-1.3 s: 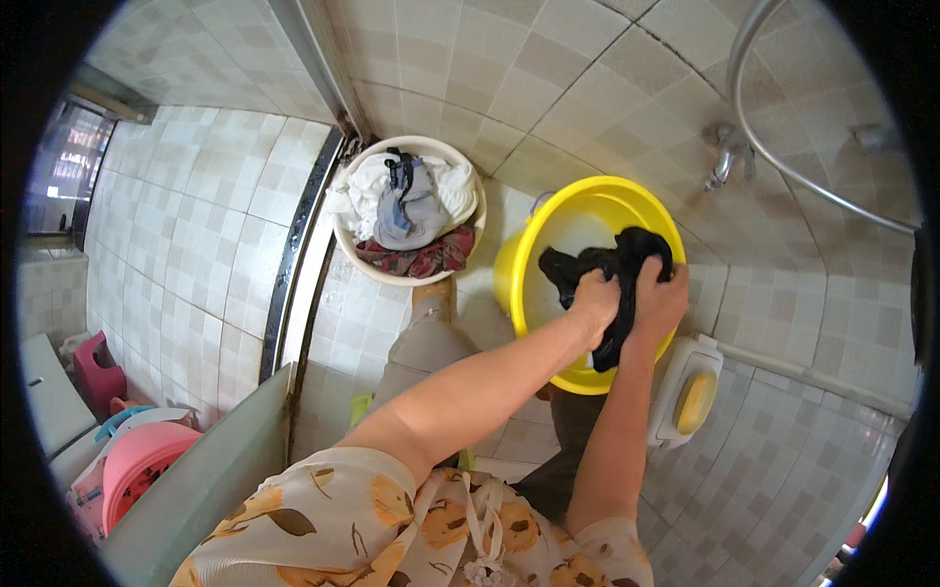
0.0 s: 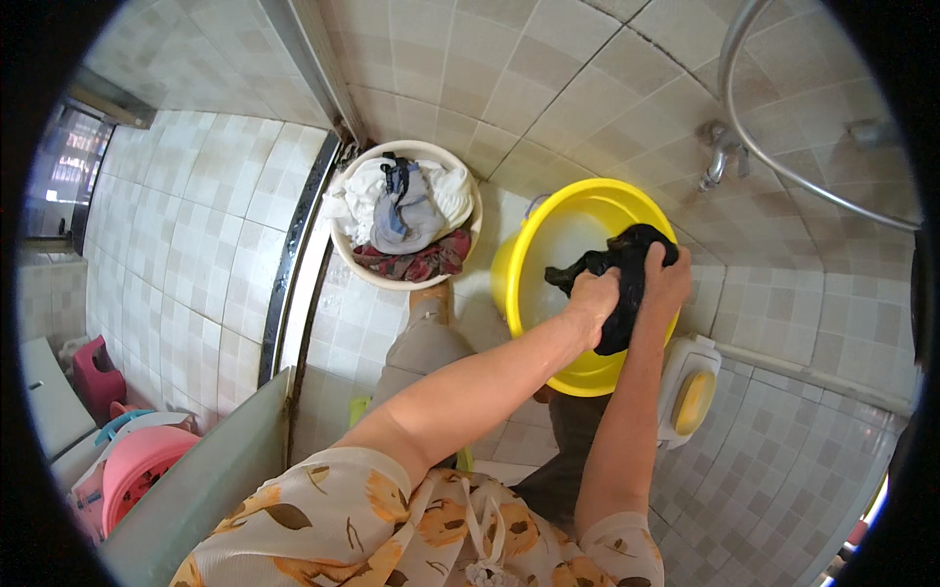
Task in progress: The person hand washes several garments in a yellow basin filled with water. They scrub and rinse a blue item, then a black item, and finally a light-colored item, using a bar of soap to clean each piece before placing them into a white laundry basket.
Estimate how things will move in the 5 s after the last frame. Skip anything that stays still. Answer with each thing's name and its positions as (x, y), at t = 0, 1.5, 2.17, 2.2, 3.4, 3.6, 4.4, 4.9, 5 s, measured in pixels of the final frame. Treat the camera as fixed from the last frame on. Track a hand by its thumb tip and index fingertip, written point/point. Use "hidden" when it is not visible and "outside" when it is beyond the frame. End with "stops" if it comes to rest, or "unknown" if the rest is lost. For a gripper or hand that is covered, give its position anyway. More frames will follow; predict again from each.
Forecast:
black garment: (624, 279) (604, 308) (606, 268) (617, 272) (612, 286) (638, 301) (625, 313) (636, 312) (631, 302)
left hand: (618, 266)/(622, 275) (606, 238)/(584, 242) (594, 252)/(601, 253) (600, 256)/(605, 259) (608, 260)/(620, 268) (624, 274)/(626, 284) (640, 238)/(636, 232) (639, 287)/(640, 302) (626, 262)/(633, 277)
right hand: (656, 243)/(669, 250) (577, 350)/(597, 322) (611, 281)/(636, 270) (624, 275)/(644, 268) (598, 297)/(617, 294) (663, 262)/(679, 259) (660, 309)/(656, 293) (663, 283)/(674, 280) (673, 282)/(669, 272)

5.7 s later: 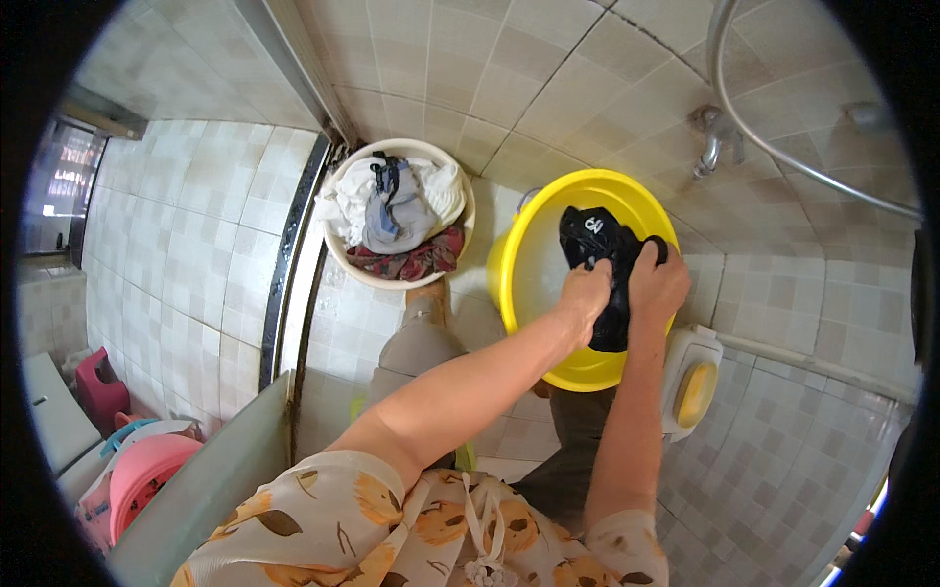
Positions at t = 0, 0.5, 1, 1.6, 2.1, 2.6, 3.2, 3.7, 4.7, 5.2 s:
black garment: (613, 267) (616, 290) (583, 290) (589, 295) (592, 266) (622, 272) (592, 278) (592, 265) (616, 277) (623, 272)
left hand: (607, 260)/(613, 268) (606, 260)/(615, 267) (626, 267)/(599, 237) (601, 249)/(631, 253) (586, 238)/(598, 249) (594, 236)/(585, 237) (597, 242)/(617, 249) (581, 244)/(598, 253) (594, 245)/(568, 248) (599, 252)/(610, 267)
right hand: (649, 249)/(653, 252) (652, 251)/(656, 249) (610, 321)/(622, 297) (619, 300)/(614, 294) (602, 281)/(618, 272) (676, 278)/(661, 269) (555, 318)/(579, 316) (577, 281)/(596, 262) (659, 271)/(643, 257) (650, 263)/(658, 257)

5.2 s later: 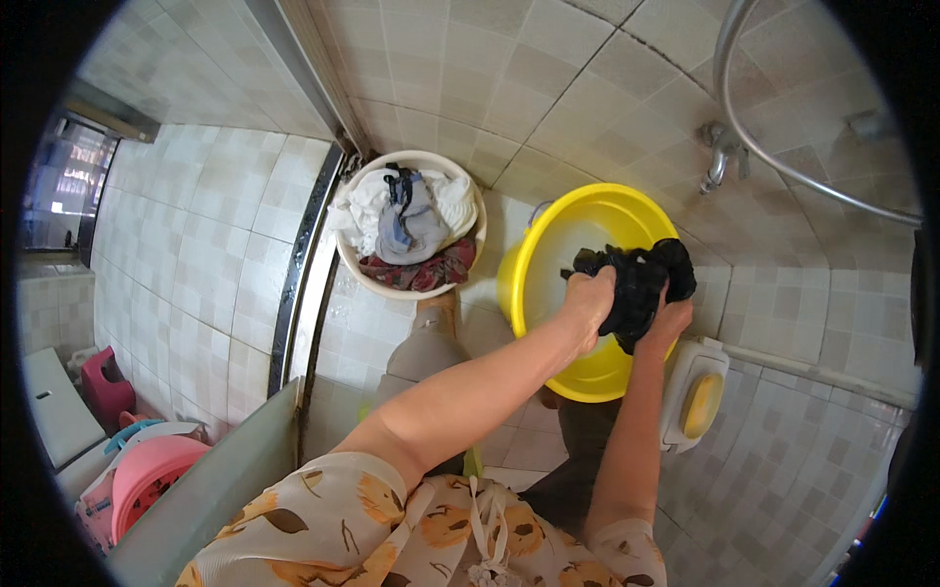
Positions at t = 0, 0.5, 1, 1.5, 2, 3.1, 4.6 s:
black garment: (636, 288) (630, 297) (641, 295) (609, 285) (555, 269) (560, 281) (578, 274)
left hand: (613, 268)/(624, 282) (649, 259)/(665, 271) (608, 257)/(595, 285) (600, 275)/(589, 288) (567, 273)/(532, 259) (565, 272)/(543, 277) (554, 247)/(559, 274)
right hand: (662, 279)/(670, 273) (613, 347)/(635, 311) (674, 314)/(669, 292) (630, 266)/(644, 258) (550, 312)/(559, 295) (576, 274)/(584, 257) (596, 276)/(598, 266)

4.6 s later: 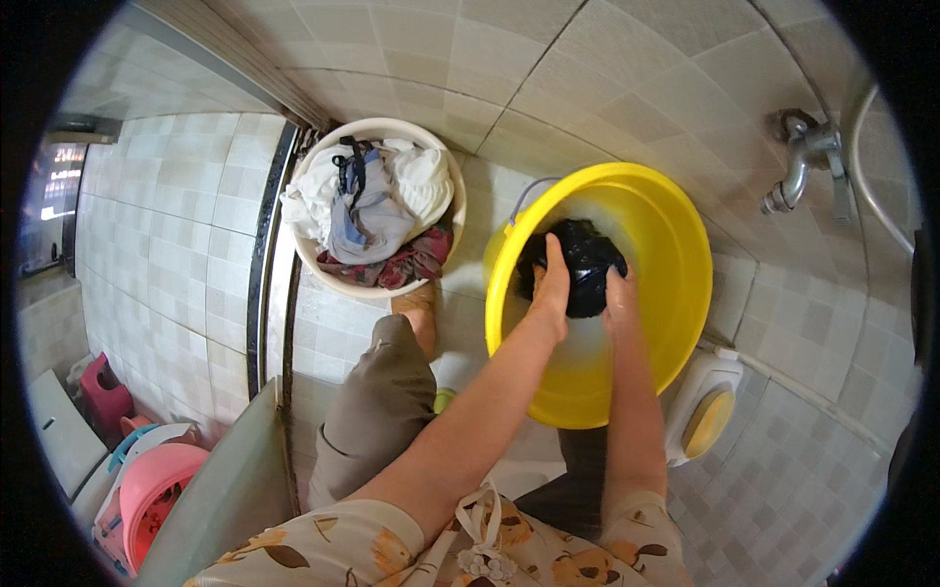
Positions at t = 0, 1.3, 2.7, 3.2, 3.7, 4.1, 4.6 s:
black garment: (582, 264) (572, 311) (638, 330) (616, 307) (611, 248) (360, 197) (370, 196)
left hand: (551, 235)/(559, 262) (534, 225)/(575, 235) (638, 274)/(659, 290) (590, 285)/(595, 290) (569, 162)/(590, 185) (377, 219)/(353, 181) (380, 233)/(372, 197)
right hand: (603, 268)/(606, 254) (581, 339)/(575, 311) (686, 319)/(662, 285) (653, 269)/(638, 270) (704, 258)/(658, 225) (587, 277)/(588, 268) (532, 297)/(535, 287)

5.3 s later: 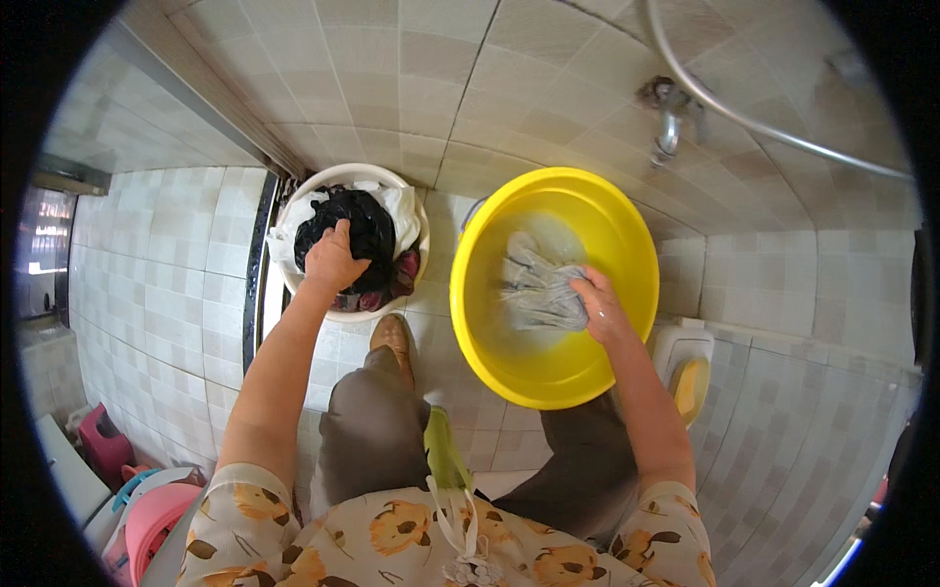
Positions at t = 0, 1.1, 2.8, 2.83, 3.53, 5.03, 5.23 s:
black garment: (350, 235) (382, 293) stops
light grey garment: (540, 286) (577, 296) (598, 339) (596, 340) (559, 311) (580, 353) (582, 361)
left hand: (362, 261)/(346, 225) (566, 239)/(546, 250) (549, 331)/(544, 278) (547, 328)/(542, 277) (598, 252)/(588, 245) (573, 334)/(561, 328) (595, 384)/(572, 339)
right hand: (571, 280)/(563, 270) (630, 294)/(641, 277) (687, 315)/(676, 304) (687, 315)/(676, 304) (545, 356)/(552, 327) (646, 320)/(636, 322) (638, 317)/(642, 309)

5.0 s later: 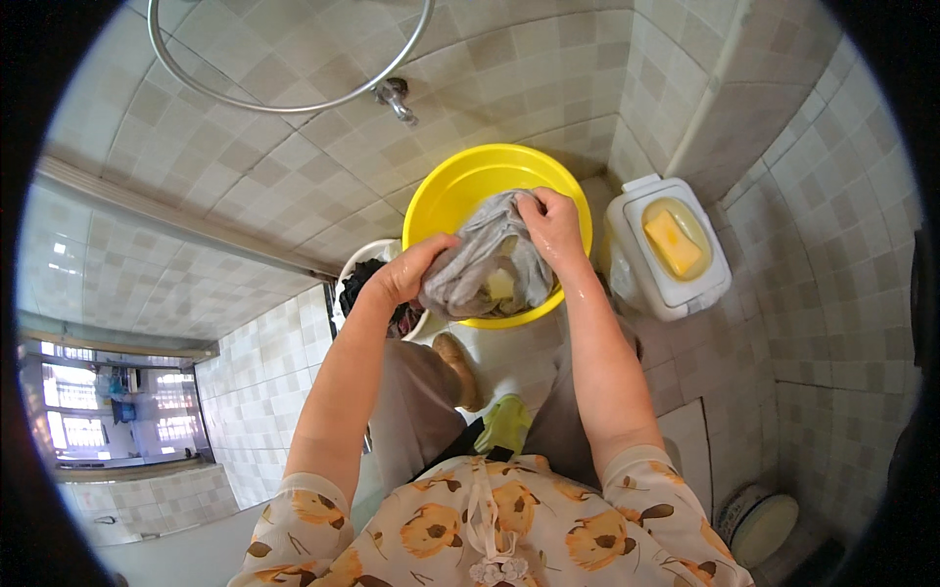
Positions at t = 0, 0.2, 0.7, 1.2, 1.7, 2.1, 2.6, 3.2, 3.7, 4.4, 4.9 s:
light grey garment: (488, 258) (485, 261) (458, 261) (458, 239) (479, 164) (452, 229) (512, 272) (485, 254) (490, 234) (459, 235) (463, 224)
left hand: (459, 246)/(472, 252) (475, 263)/(475, 253) (426, 220)/(444, 221) (405, 251)/(391, 243) (487, 301)/(471, 250) (425, 225)/(420, 205) (485, 321)/(479, 300) (390, 228)/(384, 218) (418, 211)/(435, 215) (437, 208)/(451, 204) (473, 227)/(472, 210)
right hand: (514, 201)/(523, 210) (509, 204)/(517, 198) (492, 233)/(488, 244) (447, 149)/(440, 163) (435, 33)/(436, 57) (407, 173)/(432, 171) (493, 211)/(516, 206) (592, 208)/(607, 206) (550, 155)/(533, 165) (479, 271)/(483, 267) (496, 200)/(490, 207)

